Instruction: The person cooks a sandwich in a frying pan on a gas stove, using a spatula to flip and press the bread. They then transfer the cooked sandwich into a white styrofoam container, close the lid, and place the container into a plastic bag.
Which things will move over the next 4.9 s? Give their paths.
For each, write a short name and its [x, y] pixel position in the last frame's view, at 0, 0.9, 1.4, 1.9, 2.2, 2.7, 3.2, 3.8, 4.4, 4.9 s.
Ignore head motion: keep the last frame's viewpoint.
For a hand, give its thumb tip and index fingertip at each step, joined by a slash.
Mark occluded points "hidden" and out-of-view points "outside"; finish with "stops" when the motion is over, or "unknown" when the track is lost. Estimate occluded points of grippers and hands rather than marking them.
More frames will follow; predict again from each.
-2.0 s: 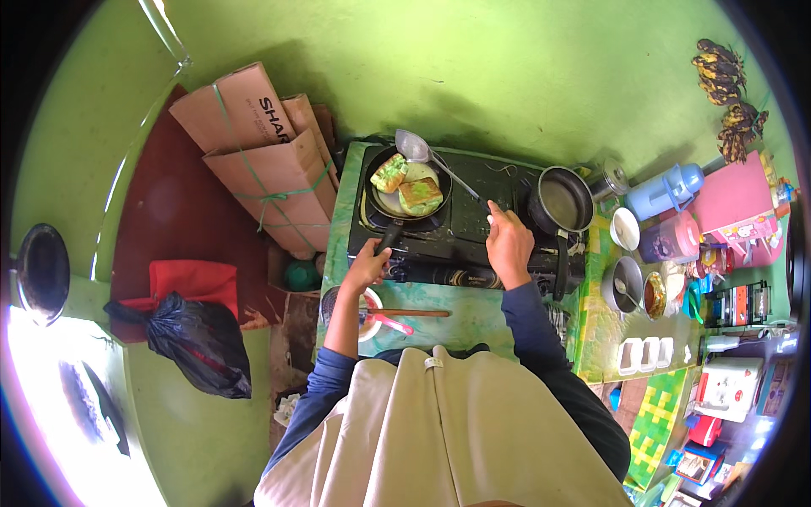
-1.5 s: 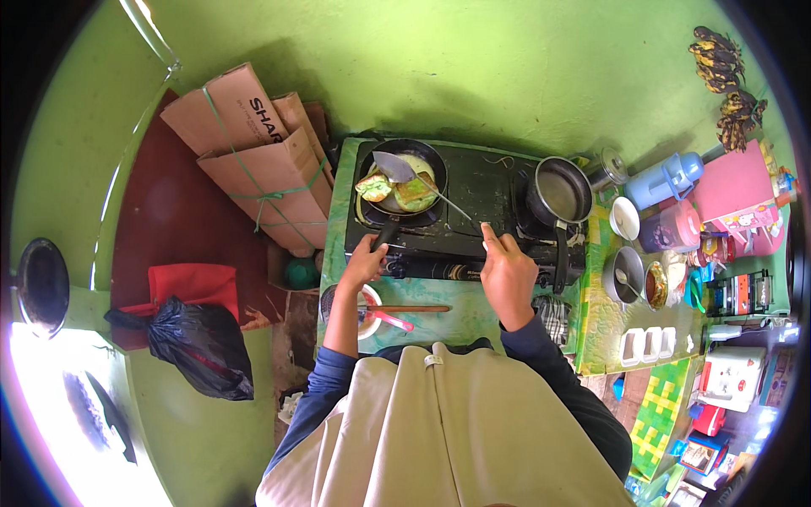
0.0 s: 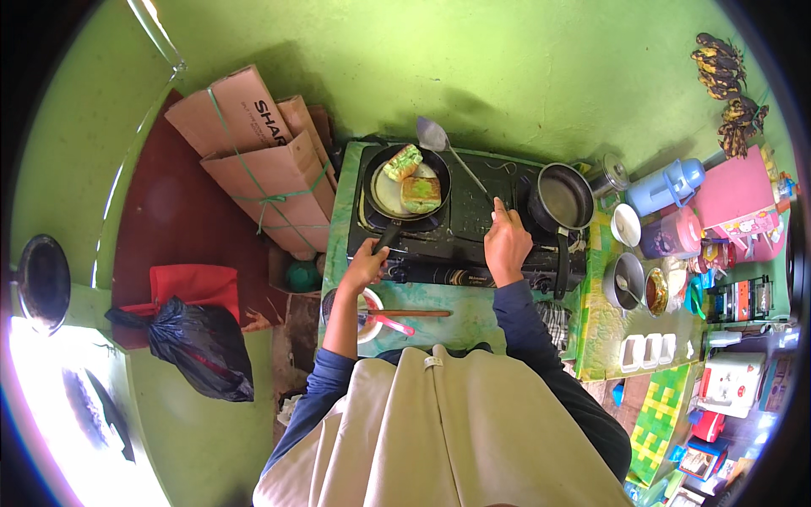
metal spatula with black handle: [461, 164] [426, 199] [428, 196] [449, 180] [454, 180] [441, 184] [413, 218] [464, 184] [442, 218] [434, 216]
toasted green sandwich bun: [421, 194] [421, 194] [421, 194] [421, 194] [421, 194] [421, 194] [421, 194] [421, 194] [406, 203] [402, 201]
toasted green sandwich bun: [402, 162] [383, 184] [405, 156] [399, 161] [399, 161] [397, 169] [385, 183] [397, 170] stops
left hand: [387, 248]/[385, 246] [387, 249]/[384, 247] [387, 250]/[384, 246] [387, 250]/[384, 246] [388, 246]/[385, 252] [387, 252]/[387, 260] stops
right hand: [498, 217]/[499, 199] [484, 265]/[478, 236] [470, 256]/[466, 226] [476, 244]/[472, 249] [474, 253]/[473, 248] [483, 236]/[483, 224] [465, 263]/[461, 248] [495, 242]/[497, 231] [486, 281]/[486, 267] [490, 278]/[487, 260]

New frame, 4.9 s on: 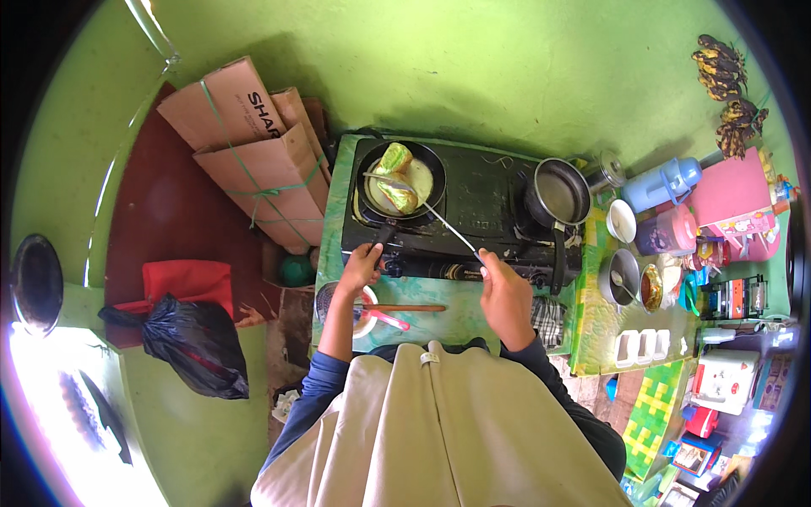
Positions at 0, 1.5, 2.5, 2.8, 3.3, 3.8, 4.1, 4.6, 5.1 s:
metal spatula with black handle: [431, 210] [454, 200] [474, 204] [453, 209] [431, 221] [451, 197] [455, 186] [453, 193] [447, 194]
toasted green sandwich bun: [399, 195] [416, 187] stops
right hand: [488, 273]/[485, 255] [515, 251]/[513, 236] [506, 263]/[509, 250] [497, 268]/[496, 254] [479, 297]/[477, 271] [487, 264]/[490, 249] [486, 243]/[489, 234] [493, 232]/[492, 223] [502, 263]/[495, 236]

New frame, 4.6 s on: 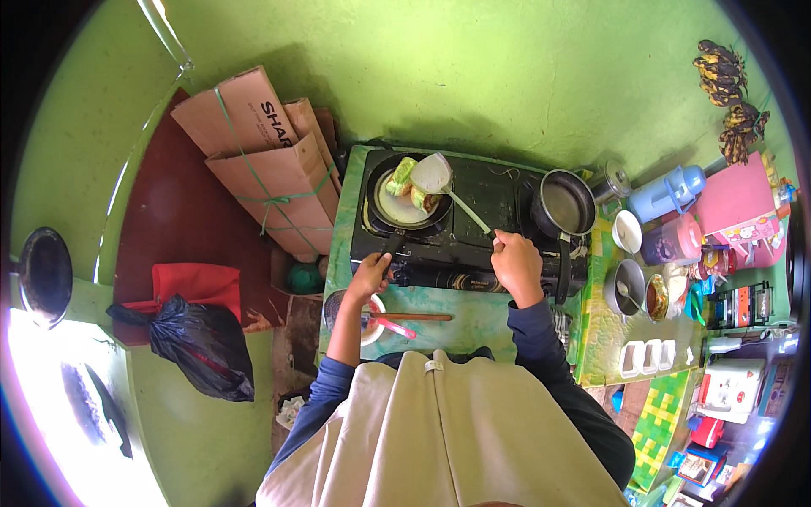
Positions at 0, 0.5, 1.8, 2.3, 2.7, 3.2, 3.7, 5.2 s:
metal spatula with black handle: [460, 203] [454, 204] [459, 199] [429, 202] [419, 219] [436, 188] [411, 227] [478, 170]
toasted green sandwich bun: [400, 177] [400, 177] [400, 177] [398, 176] [393, 183] [396, 181] [387, 193] [396, 188]
left hand: [390, 254]/[390, 263] [389, 254]/[389, 262] [389, 254]/[390, 263] [389, 254]/[390, 262] [389, 254]/[390, 262] [387, 254]/[390, 262] [388, 253]/[390, 262] [408, 283]/[395, 284]
right hand: [499, 241]/[498, 233] [507, 272]/[500, 245] [502, 244]/[499, 230] [484, 259]/[473, 235] [478, 271]/[464, 243] [484, 242]/[480, 222] [472, 284]/[460, 254] [526, 210]/[524, 197]

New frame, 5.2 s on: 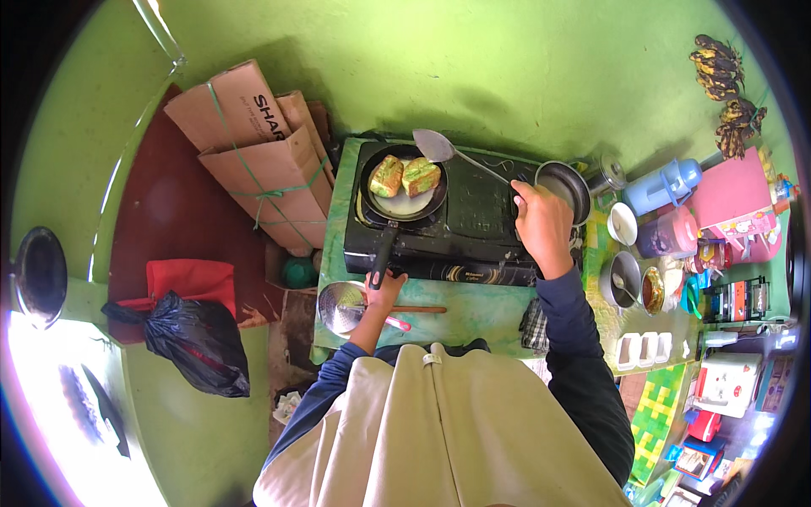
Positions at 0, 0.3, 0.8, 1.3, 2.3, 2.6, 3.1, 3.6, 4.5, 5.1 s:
metal spatula with black handle: [471, 161] [463, 168] [471, 178] [455, 188] [455, 149] [467, 170] [512, 176] [492, 190] [452, 198] [453, 193]
toasted green sandwich bun: [421, 176] [421, 176] [421, 176] [417, 183] [426, 185] [427, 193] [429, 190] [429, 190] [405, 183] [404, 180]
left hand: [402, 276]/[389, 277] [400, 273]/[387, 273] [375, 275]/[380, 273] [383, 258]/[393, 261] [383, 257]/[394, 260] [380, 258]/[393, 262] [387, 258]/[397, 261] [391, 259]/[401, 262] [389, 258]/[400, 263] [384, 254]/[394, 260]
right hand: [520, 201]/[518, 188] [516, 208]/[512, 193] [517, 203]/[519, 200] [496, 188]/[498, 187] [512, 157]/[500, 146] [536, 171]/[522, 162] [561, 179]/[561, 178] [539, 194]/[545, 194] [500, 201]/[500, 202] [498, 193]/[501, 188]

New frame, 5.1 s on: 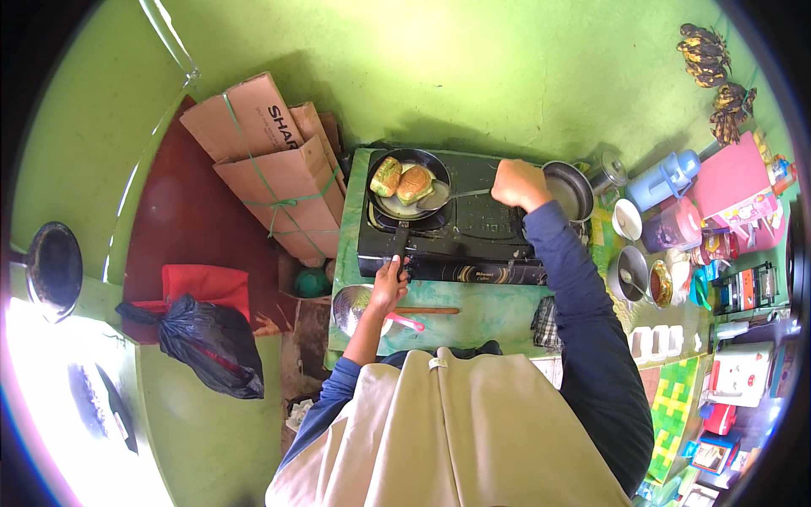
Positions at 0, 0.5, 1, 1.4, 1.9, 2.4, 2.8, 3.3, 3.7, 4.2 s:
metal spatula with black handle: [461, 194] [433, 204] [449, 185] [458, 208] [493, 224] [599, 298] [642, 375] [635, 379] [639, 373] [648, 371]
toasted green sandwich bun: [414, 184] [414, 169] [421, 165] [424, 181] [451, 177] [590, 234] [655, 328] [646, 346] stops
left hand: [397, 256]/[407, 262] [396, 256]/[407, 262] [393, 258]/[406, 264] [391, 258]/[402, 264] [391, 261]/[377, 260] [494, 300]/[493, 296] [561, 355]/[560, 357] [613, 323]/[606, 332] [612, 315]/[610, 335] [610, 317]/[610, 338]
right hand: [504, 191]/[507, 187] [474, 230]/[476, 230] [482, 209]/[485, 210] [497, 231]/[496, 227] [538, 267]/[535, 258] [607, 368]/[609, 359] [627, 422]/[630, 416] [625, 409]/[621, 408] [631, 400]/[625, 403] [651, 399]/[646, 402]

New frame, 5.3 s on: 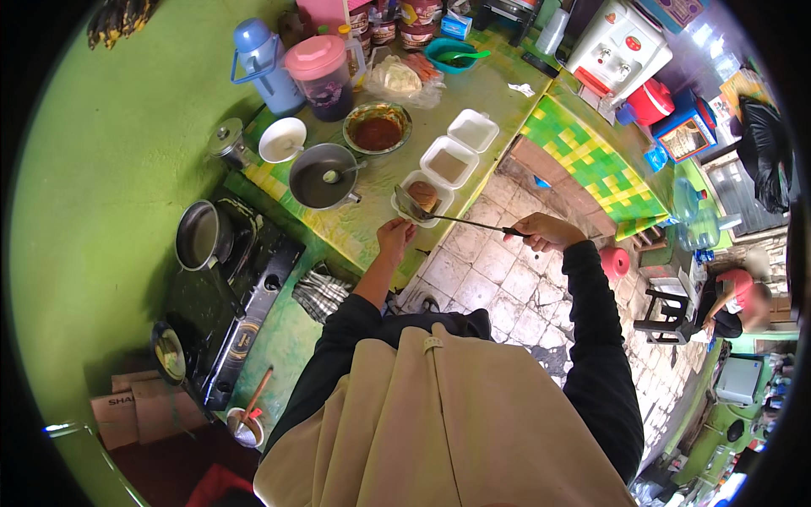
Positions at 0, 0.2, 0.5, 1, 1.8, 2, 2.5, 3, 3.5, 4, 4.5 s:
metal spatula with black handle: [456, 221] [455, 221] [460, 224] [410, 226] [163, 349] [166, 358] [183, 352] [164, 349] [151, 341] [181, 350] [180, 354]
left hand: [408, 220]/[407, 221] [407, 220]/[406, 221] [409, 223]/[407, 224] [403, 257]/[406, 250] [209, 405]/[199, 409] [213, 392]/[205, 394] [212, 394]/[206, 393] [205, 394]/[204, 391] [211, 394]/[207, 390] [211, 401]/[207, 395] [208, 400]/[208, 398]
right hand: [518, 226]/[509, 240] [517, 225]/[511, 239] [517, 228]/[511, 239] [503, 220]/[492, 232] [163, 330]/[164, 324] [164, 340]/[167, 336] [204, 347]/[205, 340] [198, 339]/[177, 338] [133, 317]/[136, 312] [192, 331]/[195, 328] [200, 347]/[202, 341]

